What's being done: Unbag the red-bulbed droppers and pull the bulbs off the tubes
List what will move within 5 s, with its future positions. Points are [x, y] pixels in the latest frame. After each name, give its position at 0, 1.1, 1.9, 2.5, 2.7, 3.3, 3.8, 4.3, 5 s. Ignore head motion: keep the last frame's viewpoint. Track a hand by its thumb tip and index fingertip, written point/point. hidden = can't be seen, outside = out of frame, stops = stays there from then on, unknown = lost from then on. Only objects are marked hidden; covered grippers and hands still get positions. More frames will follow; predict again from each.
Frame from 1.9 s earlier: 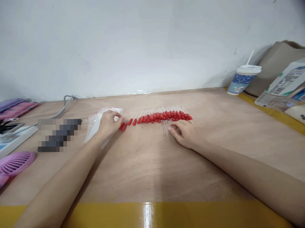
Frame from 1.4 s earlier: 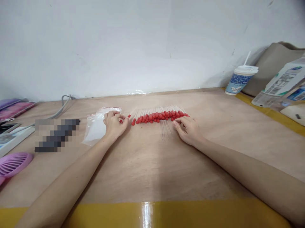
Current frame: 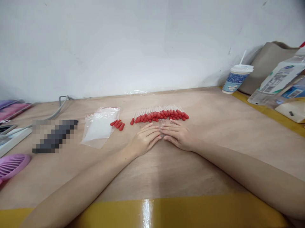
red dropper bulb: hidden hidden hidden [131, 113] [118, 113] [118, 121] hidden hidden hidden
clear dropper tube: [163, 136] [162, 139] [162, 140] [168, 123] [168, 122] [166, 128] hidden hidden hidden
red dropper bulb: [132, 122] [132, 122] [132, 122] [132, 122] [132, 122] [132, 122] [132, 121] [145, 125] [157, 135]
clear dropper tube: [135, 114] [135, 114] [135, 114] [135, 114] [135, 114] [135, 114] [135, 114] [157, 117] [165, 135]
left hand: [160, 138]/[162, 135] [158, 139]/[161, 139] [157, 141]/[159, 141] [130, 116]/[132, 113] [118, 116]/[120, 113] [122, 120]/[118, 118] [132, 122]/[129, 123] [142, 128]/[141, 126] [160, 140]/[162, 129]
right hand: [165, 138]/[159, 133] [167, 140]/[166, 142] [169, 141]/[166, 140] [174, 127]/[170, 124] [174, 125]/[170, 122] [165, 131]/[167, 126] [163, 136]/[165, 126] [172, 129]/[172, 113] [168, 136]/[165, 135]

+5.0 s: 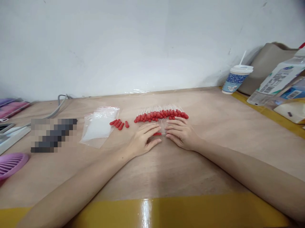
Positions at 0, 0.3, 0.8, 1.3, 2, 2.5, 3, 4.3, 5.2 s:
red dropper bulb: [157, 134] hidden hidden hidden hidden [120, 116] [118, 119] hidden hidden
clear dropper tube: [164, 134] [163, 136] [163, 139] [163, 141] [165, 139] [171, 122] [168, 127] hidden hidden
red dropper bulb: hidden hidden hidden hidden [136, 120] [136, 120] [136, 120] [154, 133] hidden
left hand: [159, 140]/[161, 129] [161, 139]/[164, 135] [161, 143]/[164, 140] [159, 144]/[162, 143] [152, 142]/[156, 141] [123, 119]/[122, 114] [124, 119]/[121, 119] [149, 134]/[150, 133] [160, 139]/[162, 137]
right hand: [168, 136]/[164, 134] [165, 139]/[162, 134] [167, 142]/[165, 142] [168, 143]/[166, 143] [173, 141]/[169, 138] [176, 124]/[172, 121] [169, 130]/[168, 124] [171, 139]/[168, 124] [167, 140]/[164, 136]

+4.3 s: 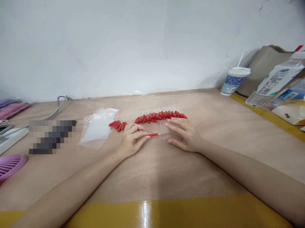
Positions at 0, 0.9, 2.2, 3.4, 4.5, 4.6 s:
red dropper bulb: [152, 135] hidden [157, 143] [115, 113] [109, 116] hidden
clear dropper tube: [164, 134] [162, 139] [163, 143] [171, 123] [173, 131] [173, 131]
left hand: [148, 136]/[149, 135] [159, 141]/[161, 138] [157, 145]/[161, 143] [116, 117]/[114, 111] [117, 115]/[114, 115] [119, 115]/[117, 113]
right hand: [170, 140]/[166, 125] [166, 141]/[163, 138] [168, 144]/[165, 143] [176, 125]/[172, 123] [198, 112]/[198, 113] [198, 111]/[198, 111]

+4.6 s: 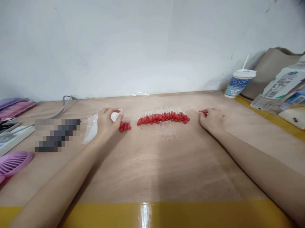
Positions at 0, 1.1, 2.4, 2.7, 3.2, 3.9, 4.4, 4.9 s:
red dropper bulb: [204, 113] [164, 141] [165, 146] [167, 147] [181, 126] [178, 125] [177, 125] [185, 122]
clear dropper tube: [196, 112] [160, 141] [161, 145] [162, 146] [154, 125] [158, 128] [161, 129] hidden
left hand: [122, 115]/[120, 113] [161, 143]/[161, 141] [160, 146]/[161, 146] [159, 147]/[161, 145] [147, 131]/[152, 126] [156, 134]/[158, 133] [161, 137]/[161, 127] [150, 123]/[148, 118]
right hand: [201, 113]/[202, 113] [165, 143]/[162, 140] [166, 147]/[162, 144] [168, 148]/[164, 144] [180, 127]/[177, 123] [177, 127]/[175, 126] [178, 127]/[175, 124] [187, 126]/[187, 122]

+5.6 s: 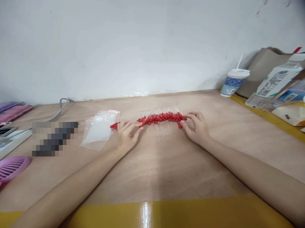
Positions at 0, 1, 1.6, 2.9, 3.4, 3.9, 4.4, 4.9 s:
red dropper bulb: [142, 127] [156, 140] [157, 140] [112, 121] hidden hidden hidden hidden
clear dropper tube: [147, 118] [161, 139] [161, 140] [173, 125] hidden hidden hidden hidden
red dropper bulb: hidden hidden hidden [137, 123] [138, 121] [141, 119] [150, 135] [153, 137]
clear dropper tube: hidden hidden hidden hidden hidden [144, 113] [161, 133] [162, 136]
left hand: [142, 127]/[142, 126] [158, 140]/[160, 135] [157, 140]/[160, 138] [120, 122]/[116, 121] [139, 122]/[138, 121] [141, 117]/[138, 120] [149, 138]/[147, 136] [152, 142]/[152, 137]
right hand: [183, 122]/[182, 117] [166, 140]/[164, 139] [164, 141]/[162, 142] [178, 127]/[178, 128] [170, 133]/[172, 131] [169, 135]/[171, 130] [171, 137]/[168, 125] [169, 136]/[168, 136]

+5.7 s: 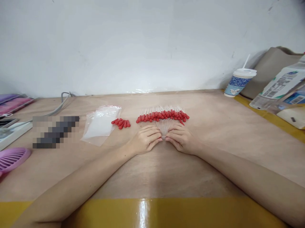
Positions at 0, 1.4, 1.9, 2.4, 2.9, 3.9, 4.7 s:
red dropper bulb: hidden [120, 109] [119, 117] hidden hidden hidden hidden
clear dropper tube: [164, 138] [175, 122] [172, 130] hidden hidden hidden hidden
red-bulbed dropper: hidden hidden [139, 119] [140, 117] [140, 110] [160, 132] [163, 136]
left hand: [162, 140]/[163, 138] [122, 113]/[122, 107] [126, 119]/[122, 117] [142, 119]/[138, 119] [136, 116]/[135, 116] [157, 135]/[160, 129] [160, 139]/[161, 137]
right hand: [167, 139]/[167, 140] [179, 123]/[178, 124] [171, 133]/[173, 126] [173, 130]/[174, 126] [174, 128]/[174, 125] [169, 132]/[167, 131] [166, 137]/[169, 139]

